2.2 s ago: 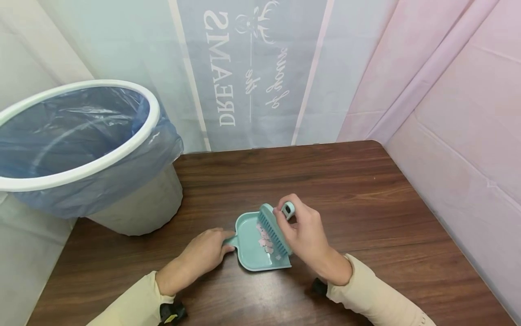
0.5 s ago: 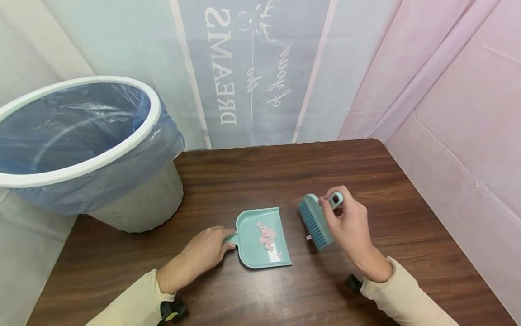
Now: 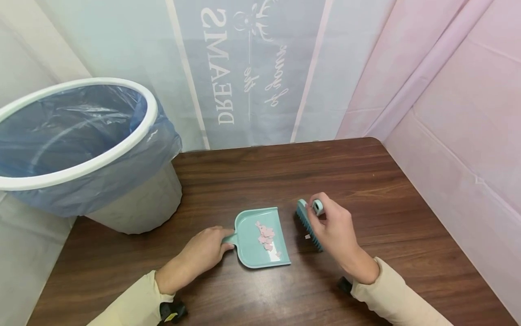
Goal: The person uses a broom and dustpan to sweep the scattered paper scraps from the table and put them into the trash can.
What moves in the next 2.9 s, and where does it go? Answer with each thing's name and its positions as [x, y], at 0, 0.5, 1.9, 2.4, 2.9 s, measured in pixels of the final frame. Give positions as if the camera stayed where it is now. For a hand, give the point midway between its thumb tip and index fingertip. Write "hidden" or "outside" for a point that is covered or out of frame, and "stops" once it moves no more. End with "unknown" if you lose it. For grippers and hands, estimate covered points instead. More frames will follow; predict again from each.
teal dustpan: [260, 238] [259, 239] [257, 237] [250, 232] hidden
teal hand brush: [309, 223] [287, 227] [338, 219] [344, 219] hidden
single small paper scrap: [307, 236] [307, 236] [307, 236] [270, 247] hidden
left hand: [237, 242] [237, 242] [235, 241] [228, 237] unknown
right hand: [314, 207] [292, 209] [351, 198] [359, 196] unknown

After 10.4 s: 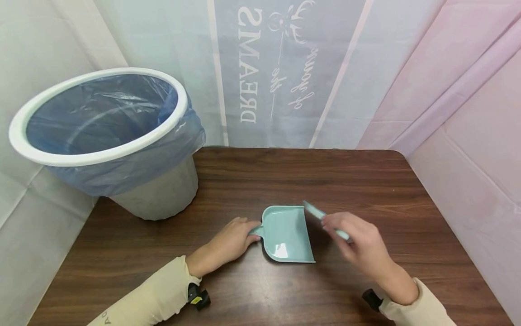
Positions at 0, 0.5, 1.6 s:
teal hand brush: [321, 217] [299, 232] [291, 235]
right hand: [331, 231] [300, 261] [284, 278]

